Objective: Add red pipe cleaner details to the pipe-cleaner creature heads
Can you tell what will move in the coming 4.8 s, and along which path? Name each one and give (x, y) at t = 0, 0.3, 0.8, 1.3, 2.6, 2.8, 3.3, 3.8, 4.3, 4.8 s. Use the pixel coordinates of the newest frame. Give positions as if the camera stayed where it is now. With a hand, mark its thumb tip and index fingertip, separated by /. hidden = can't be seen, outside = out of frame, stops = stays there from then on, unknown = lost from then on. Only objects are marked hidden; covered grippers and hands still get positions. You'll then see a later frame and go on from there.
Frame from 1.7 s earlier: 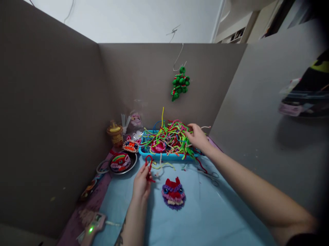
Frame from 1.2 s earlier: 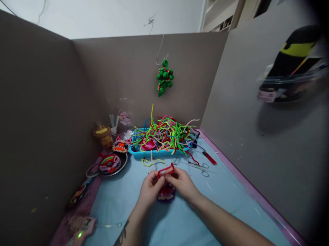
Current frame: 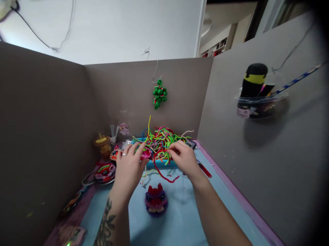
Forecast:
red pipe cleaner: (157, 168) (151, 175) (144, 179) (161, 158) (171, 166) (169, 170) (168, 175) (163, 182) (166, 182) (166, 187)
left hand: (149, 161)/(147, 147) (158, 161)/(160, 154) (155, 157)/(157, 157) (161, 159)/(163, 160) (165, 156)/(166, 150) (165, 157)/(166, 154) (168, 156)/(166, 162) (168, 162)/(165, 167) (172, 164)/(169, 169) (170, 163)/(167, 169)
right hand: (169, 151)/(169, 155) (164, 155)/(164, 158) (166, 157)/(162, 153) (164, 158)/(161, 159) (172, 146)/(173, 148) (169, 149)/(170, 150) (170, 148)/(169, 148) (171, 154)/(168, 152) (175, 155)/(174, 157) (172, 156)/(169, 153)

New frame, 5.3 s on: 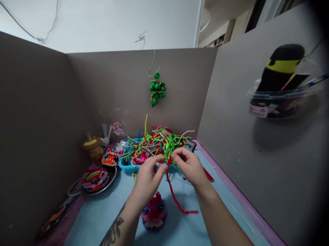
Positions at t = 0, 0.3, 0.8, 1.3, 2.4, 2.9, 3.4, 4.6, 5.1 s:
red pipe cleaner: (172, 193) (164, 157) (158, 161) (159, 166) (158, 165) (165, 190) (159, 150) (163, 163) (164, 191)
left hand: (165, 165)/(167, 165) (165, 161)/(169, 165) (159, 162)/(159, 170) (160, 167)/(158, 175) (156, 164)/(158, 166) (161, 165)/(159, 170) (160, 166)/(163, 168) (165, 172)/(162, 174) (163, 172)/(161, 175)
right hand: (172, 155)/(172, 158) (171, 160)/(167, 159) (164, 167)/(157, 162) (165, 166)/(159, 165) (163, 170)/(158, 171) (166, 166)/(162, 164) (161, 165)/(165, 167) (166, 168)/(160, 166) (164, 169)/(165, 172)

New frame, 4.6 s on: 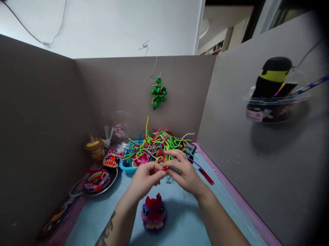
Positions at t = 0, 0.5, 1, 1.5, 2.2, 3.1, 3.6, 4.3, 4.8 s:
red pipe cleaner: (164, 164) (165, 191) (170, 194) (160, 193) (153, 159) (157, 151) (153, 153) (154, 159) (168, 167)
left hand: (167, 172)/(163, 175) (164, 173)/(163, 175) (164, 169)/(163, 167) (163, 167)/(159, 172) (164, 167)/(164, 169) (163, 167)/(166, 167) (162, 166)/(160, 172) (161, 171)/(159, 175) (164, 169)/(164, 174)
right hand: (167, 169)/(162, 167) (165, 170)/(167, 173) (166, 167)/(165, 170) (167, 170)/(163, 164) (167, 169)/(162, 165) (167, 162)/(167, 167) (169, 168)/(162, 165) (171, 172)/(161, 172) (168, 170)/(162, 166)

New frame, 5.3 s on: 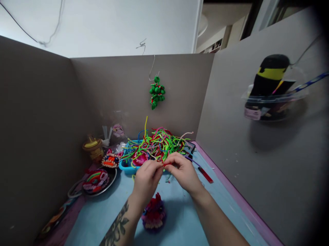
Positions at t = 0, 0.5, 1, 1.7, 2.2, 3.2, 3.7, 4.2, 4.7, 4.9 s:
left hand: (162, 168)/(164, 168) (161, 163)/(162, 168) (158, 169)/(164, 167) (166, 167)/(164, 172) (164, 165)/(160, 173) (155, 167)/(160, 165) (162, 168)/(162, 169) (156, 166)/(157, 169) (157, 169)/(160, 168) (159, 168)/(160, 169)
right hand: (165, 165)/(164, 166) (164, 165)/(163, 162) (166, 163)/(168, 173) (169, 161)/(168, 167) (167, 167)/(165, 166) (163, 167)/(166, 172) (167, 166)/(165, 168) (170, 156)/(159, 174) (164, 168)/(165, 174) (166, 163)/(166, 170)

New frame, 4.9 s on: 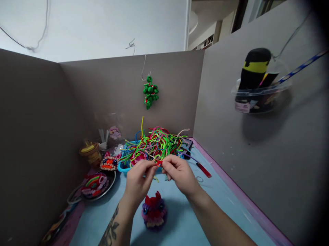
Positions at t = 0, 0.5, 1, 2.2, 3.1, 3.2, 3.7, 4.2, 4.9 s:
red pipe cleaner: (159, 163) (159, 166) (155, 168) (158, 163) (156, 164) (155, 166) (152, 168) (155, 172) (157, 169)
left hand: (155, 167)/(157, 168) (156, 164)/(155, 175) (155, 163)/(151, 176) (153, 168)/(156, 162) (156, 162)/(153, 174) (154, 162)/(151, 176) (151, 168)/(147, 179) (149, 172)/(145, 184) (153, 170)/(157, 165)
right hand: (162, 162)/(163, 169) (164, 170)/(157, 164) (163, 175)/(154, 166) (161, 163)/(162, 168) (160, 168)/(154, 165) (159, 170)/(153, 166) (158, 174)/(150, 167) (152, 173)/(149, 171) (158, 167)/(160, 174)

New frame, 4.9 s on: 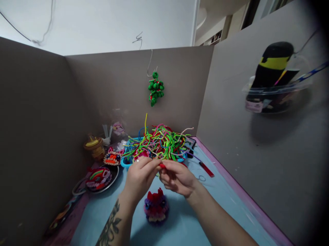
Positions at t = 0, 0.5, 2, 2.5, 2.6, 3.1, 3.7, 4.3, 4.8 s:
red pipe cleaner: (162, 166) (167, 160) (161, 165) (164, 161) (162, 161) (161, 162) (163, 166) (162, 160) (159, 162)
left hand: (158, 167)/(161, 162) (165, 167)/(168, 168) (160, 165)/(163, 163) (164, 166)/(165, 170) (164, 165)/(164, 171) (160, 160)/(155, 173) (159, 168)/(164, 167) (162, 165)/(163, 164) (162, 163)/(162, 172)
right hand: (163, 164)/(164, 171) (169, 158)/(168, 161) (164, 165)/(167, 170) (170, 163)/(167, 167) (169, 166)/(165, 165) (163, 170)/(156, 165) (165, 161)/(165, 172) (166, 160)/(167, 167) (165, 167)/(160, 165)

